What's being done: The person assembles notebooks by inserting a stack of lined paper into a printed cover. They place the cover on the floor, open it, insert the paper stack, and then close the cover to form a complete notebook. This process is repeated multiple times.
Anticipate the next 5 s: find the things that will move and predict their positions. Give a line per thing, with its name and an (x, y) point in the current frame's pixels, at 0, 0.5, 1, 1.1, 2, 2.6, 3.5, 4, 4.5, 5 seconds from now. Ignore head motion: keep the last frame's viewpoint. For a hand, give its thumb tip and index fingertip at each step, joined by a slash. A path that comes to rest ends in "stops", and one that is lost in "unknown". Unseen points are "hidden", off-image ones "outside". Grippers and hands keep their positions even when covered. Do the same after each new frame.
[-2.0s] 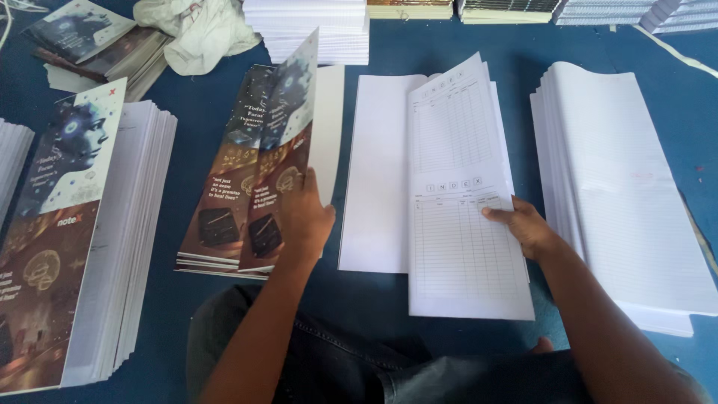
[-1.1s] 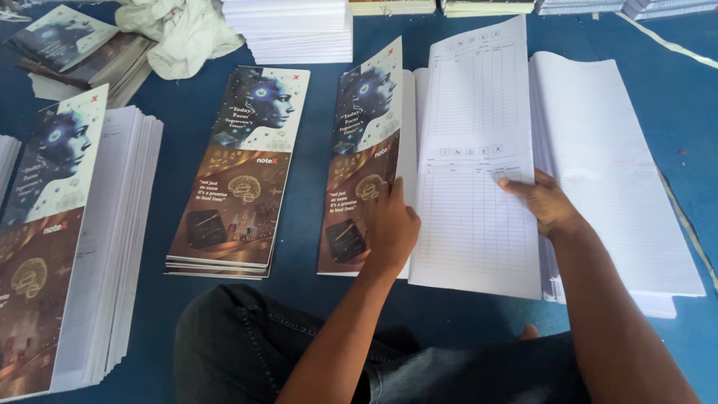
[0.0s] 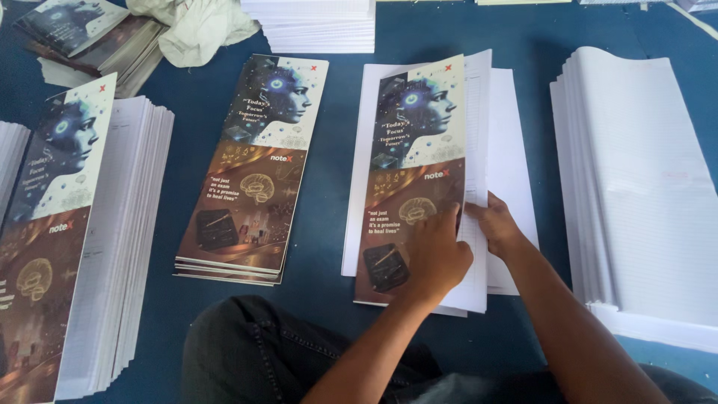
printed notebook cover: (413, 177) (420, 175) (421, 166) (422, 166) (426, 165) (429, 163) (436, 159) (433, 164) (427, 176) (426, 171)
paper stack with index page: (473, 185) (481, 180) (483, 171) (483, 170) hidden hidden hidden hidden hidden hidden
left hand: (457, 241)/(454, 203) (359, 199)/(355, 185) (369, 192)/(363, 174) (368, 191)/(365, 172) (373, 191)/(369, 173) (377, 190)/(373, 170) (384, 189)/(377, 171) (390, 195)/(377, 170) (386, 200)/(374, 178) (385, 200)/(374, 177)
right hand: (462, 204)/(459, 194) (463, 208)/(461, 195) (463, 197)/(463, 187) (463, 197)/(464, 186) (463, 198)/(462, 183) (462, 199)/(459, 195) (459, 220)/(459, 209) (465, 211)/(463, 199) (465, 207)/(464, 196) (473, 189)/(467, 189)

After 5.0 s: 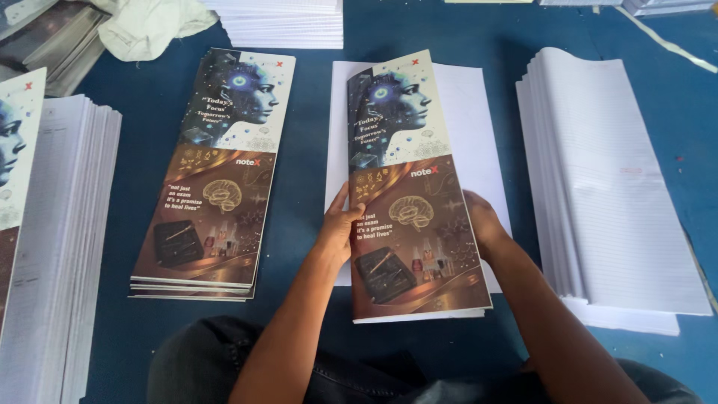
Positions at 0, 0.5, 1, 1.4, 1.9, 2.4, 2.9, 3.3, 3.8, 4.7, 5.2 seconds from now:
printed notebook cover: (406, 175) (407, 183) (410, 185) (403, 192) (390, 188) (264, 167) outside outside outside outside outside
left hand: (364, 206)/(351, 182) (368, 206)/(352, 181) (377, 235)/(369, 209) (370, 238)/(362, 211) (354, 228)/(349, 197) (233, 213)/(224, 174) outside outside outside outside outside
right hand: (455, 194)/(447, 192) (436, 225)/(437, 226) (440, 223)/(439, 225) (430, 234)/(428, 238) (443, 224)/(433, 217) (347, 210)/(338, 201) (119, 228)/(117, 216) outside outside outside/(18, 307) outside/(23, 305)

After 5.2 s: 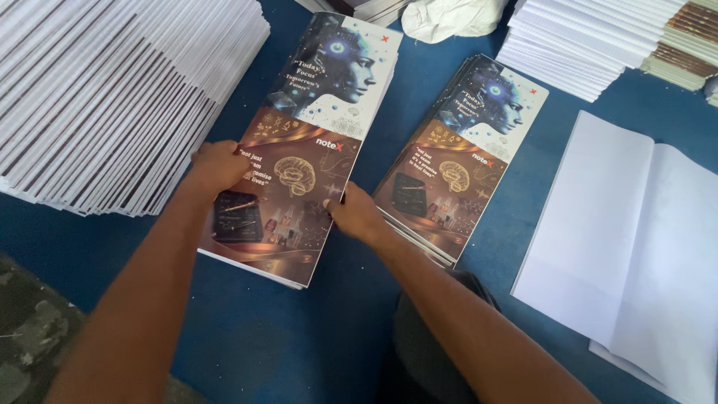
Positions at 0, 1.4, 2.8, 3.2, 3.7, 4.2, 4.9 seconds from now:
printed notebook cover: (305, 137) (304, 140) (285, 125) stops
white index sheet: (634, 238) (634, 238) (634, 238) (629, 251) (625, 249) (628, 250) (633, 249)
left hand: (246, 168)/(239, 155) (250, 164)/(242, 153) (545, 229)/(550, 226) (564, 267)/(565, 260) (561, 284)/(548, 272) (554, 272)/(541, 260) (570, 283)/(560, 280)
right hand: (326, 201)/(335, 193) (349, 172)/(348, 183) (627, 305)/(630, 301) (619, 344)/(630, 324) (603, 356)/(605, 331) (612, 348)/(616, 348) (625, 360)/(634, 359)

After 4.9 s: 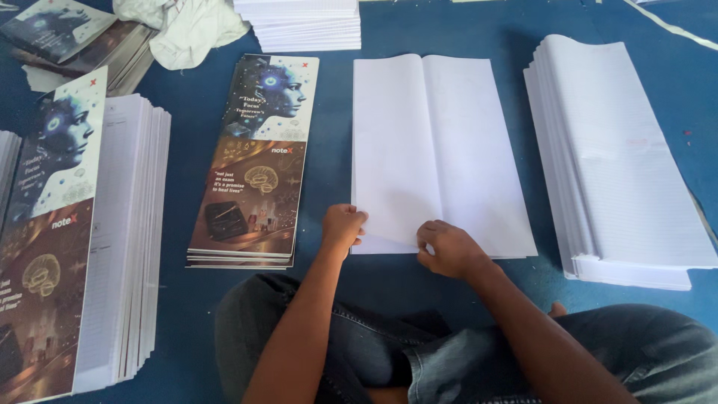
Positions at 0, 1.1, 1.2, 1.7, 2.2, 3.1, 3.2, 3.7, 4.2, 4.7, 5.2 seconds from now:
folded lined paper bundle: (619, 146) (619, 146) (619, 146) (624, 148) (621, 151) (601, 156) (602, 157) (592, 162) (588, 159) (583, 158) (582, 146)
left hand: (365, 215)/(363, 215) (372, 216)/(364, 218) (370, 217)/(364, 219) (372, 215)/(365, 216) (367, 217)/(365, 215) (371, 216)/(370, 215) (371, 216)/(370, 215) (367, 209)/(370, 207) (352, 200)/(355, 198) (363, 201)/(361, 196) (351, 190)/(358, 184)
right hand: (422, 253)/(427, 248) (575, 194)/(597, 180) (578, 197)/(598, 183) (581, 197)/(600, 188) (573, 202)/(595, 193) (611, 197)/(664, 201) (610, 197)/(669, 200) (596, 202)/(634, 212) (616, 192)/(637, 203) (614, 180)/(621, 195) (610, 167)/(618, 151)

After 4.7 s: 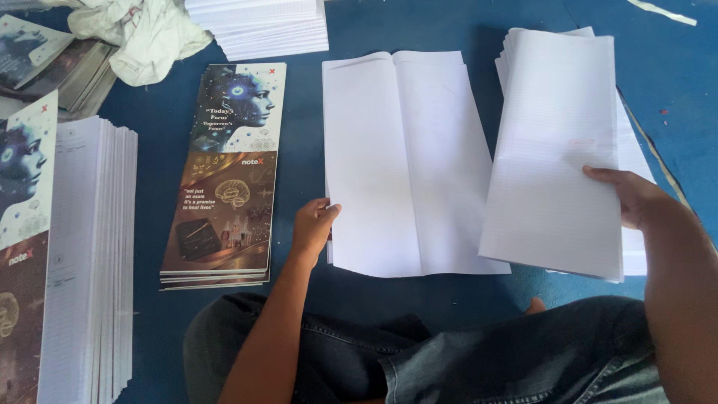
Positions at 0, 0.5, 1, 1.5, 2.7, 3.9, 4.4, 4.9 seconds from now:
white index sheet: (407, 160) (403, 162) (388, 167) (396, 164) (453, 153) (433, 136) stops
folded lined paper bundle: (558, 148) (554, 137) (478, 146) (470, 140) hidden hidden hidden hidden
left hand: (337, 209)/(335, 204) (323, 199)/(331, 192) (343, 202)/(344, 181) (376, 178)/(383, 153) (407, 177)/(392, 167) (377, 153)/(371, 137) stops
right hand: (586, 171)/(596, 184) (580, 159)/(588, 141) (504, 159)/(510, 139) (491, 154)/(496, 138) (480, 150)/(481, 139) (463, 145)/(458, 125) (464, 141)/(459, 128) (459, 148)/(458, 129)

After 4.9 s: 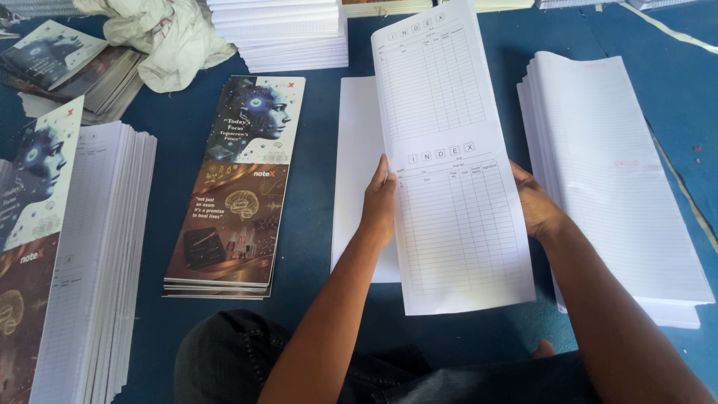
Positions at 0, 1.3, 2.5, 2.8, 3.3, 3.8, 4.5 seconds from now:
white index sheet: (451, 158) (443, 165) (435, 189) (438, 189) (432, 189) (429, 193) (447, 165)
left hand: (392, 176)/(387, 159) (405, 172)/(407, 173) (398, 194)/(400, 200) (397, 193)/(401, 200) (394, 193)/(399, 200) (396, 198)/(398, 203) (398, 185)/(402, 190)
right hand: (481, 178)/(481, 156) (469, 181)/(469, 172) (457, 192)/(459, 188) (459, 195)/(464, 195) (484, 166)/(477, 186) (453, 195)/(455, 209) (466, 180)/(471, 173)

